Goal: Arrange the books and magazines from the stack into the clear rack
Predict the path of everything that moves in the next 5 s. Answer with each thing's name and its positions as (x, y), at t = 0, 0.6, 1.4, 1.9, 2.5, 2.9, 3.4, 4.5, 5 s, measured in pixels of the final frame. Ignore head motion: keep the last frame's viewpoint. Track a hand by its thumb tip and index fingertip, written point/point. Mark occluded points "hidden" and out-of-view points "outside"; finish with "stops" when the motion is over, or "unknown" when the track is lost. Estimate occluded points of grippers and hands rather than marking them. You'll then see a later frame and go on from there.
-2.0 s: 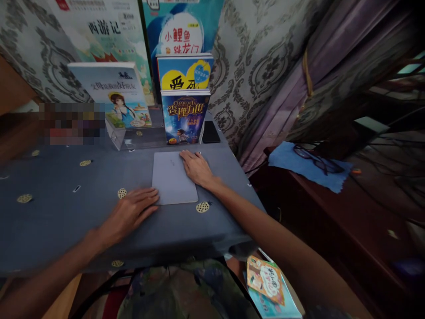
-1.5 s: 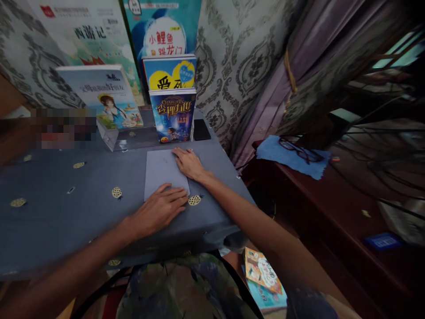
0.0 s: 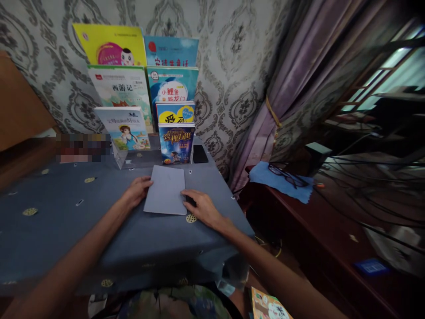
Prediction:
gray notebook: (167, 189) (162, 188) (152, 187) (151, 186) (153, 192) (155, 186) (155, 184) (153, 185) (151, 183)
left hand: (154, 182)/(154, 177) (154, 173)/(157, 173) (171, 193)/(168, 195) (169, 190)/(170, 195) (143, 192)/(143, 186) (147, 192)/(145, 186) (160, 202)/(159, 200) (142, 183)/(142, 176) (139, 178)/(138, 170)
right hand: (185, 203)/(178, 193) (178, 181)/(177, 176) (184, 180)/(179, 175) (185, 180)/(178, 174) (174, 188)/(170, 187) (168, 177)/(163, 173) (169, 178)/(163, 175) (167, 207)/(163, 182) (163, 206)/(160, 181)

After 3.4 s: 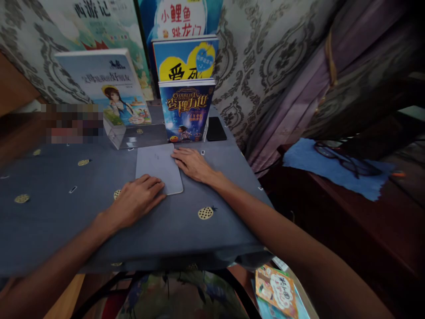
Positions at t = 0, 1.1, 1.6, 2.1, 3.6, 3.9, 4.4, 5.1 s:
gray notebook: (158, 169) (158, 171) (156, 169) (154, 165) (109, 80) (113, 89) (129, 89) (127, 99)
left hand: (165, 193)/(164, 189) (143, 168)/(143, 159) (138, 162)/(137, 151) (131, 160)/(134, 154) (66, 81)/(60, 65) (81, 92)/(78, 74) (93, 97)/(90, 86) (97, 101)/(92, 90)
right hand: (175, 161)/(169, 157) (174, 198)/(168, 167) (169, 197)/(165, 165) (170, 171)/(166, 159) (114, 79)/(116, 69) (122, 93)/(122, 82) (128, 98)/(132, 86) (131, 107)/(131, 95)

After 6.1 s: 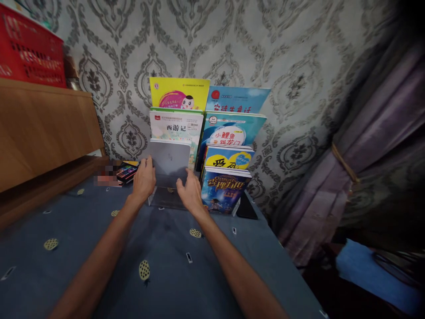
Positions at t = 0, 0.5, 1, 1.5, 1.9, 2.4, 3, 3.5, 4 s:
red magazine with black back cover: (121, 174) (121, 174) (121, 174) (121, 174) (121, 174) (121, 172) (121, 173) (116, 182) (114, 207)
left hand: (152, 167)/(152, 157) (153, 168)/(151, 157) (152, 165)/(152, 161) (150, 165)/(152, 159) (146, 169)/(150, 154) (132, 183)/(129, 174) (126, 183)/(129, 177) (116, 193)/(123, 187) (98, 232)/(112, 220)
right hand: (179, 179)/(182, 168) (180, 179)/(183, 168) (181, 178)/(183, 167) (182, 176)/(183, 166) (182, 178)/(181, 170) (149, 220)/(147, 222) stops

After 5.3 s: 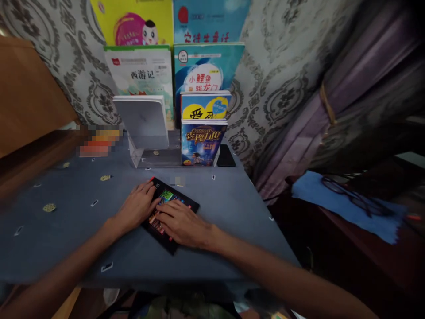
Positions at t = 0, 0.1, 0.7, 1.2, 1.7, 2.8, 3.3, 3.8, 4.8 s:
red magazine with black back cover: (165, 211) (165, 212) (168, 213) (179, 206) (191, 191) stops
left hand: (158, 197)/(157, 190) (161, 195)/(163, 187) (165, 193)/(167, 184) (191, 194)/(201, 189) (202, 182)/(208, 176) (203, 193)/(210, 188) (188, 191)/(190, 183) (178, 180)/(178, 171) (174, 217)/(178, 201)
right hand: (160, 225)/(156, 220) (163, 225)/(157, 216) (195, 228)/(188, 209) (199, 254)/(193, 236) (215, 220)/(204, 212) (212, 217)/(204, 212) (210, 213)/(207, 212) (182, 178)/(179, 172) (199, 177)/(197, 170)

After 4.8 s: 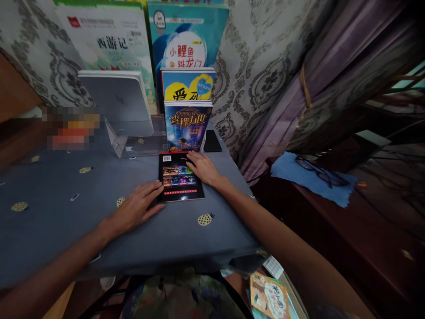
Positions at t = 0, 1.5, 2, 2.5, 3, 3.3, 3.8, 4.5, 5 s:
red magazine with black back cover: (180, 176) (181, 196) (180, 189) (181, 190) (180, 189) (179, 188) (181, 187) (164, 186) (163, 183)
left hand: (161, 203)/(165, 188) (147, 155)/(146, 172) (160, 164)/(158, 161) (161, 169)/(165, 166) (162, 169)/(164, 166) (178, 185)/(184, 179) (183, 215)/(202, 217) (162, 193)/(156, 193) (187, 192)/(181, 190)
right hand: (186, 163)/(184, 155) (212, 167)/(211, 179) (193, 163)/(195, 166) (163, 177)/(159, 167) (192, 168)/(185, 163) (192, 167)/(184, 162) (191, 169)/(184, 163) (195, 161)/(191, 166) (194, 162)/(190, 167)

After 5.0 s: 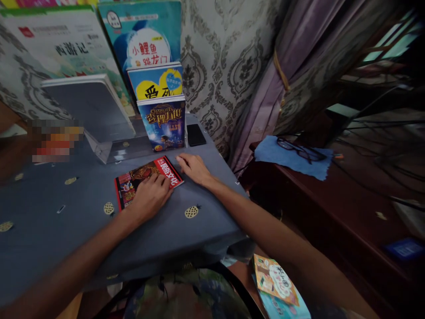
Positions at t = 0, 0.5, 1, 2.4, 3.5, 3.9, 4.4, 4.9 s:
left hand: (173, 188)/(168, 187) (170, 185)/(166, 187) (170, 187)/(166, 186) (151, 213)/(156, 200) (141, 185)/(145, 177) (144, 168)/(144, 160) (141, 168)/(143, 161) (135, 164)/(137, 157)
right hand: (176, 158)/(175, 164) (176, 154)/(174, 163) (170, 169)/(172, 176) (172, 162)/(169, 162) (152, 211)/(154, 185) (155, 178)/(161, 163) (153, 195)/(159, 166) (153, 222)/(154, 180)

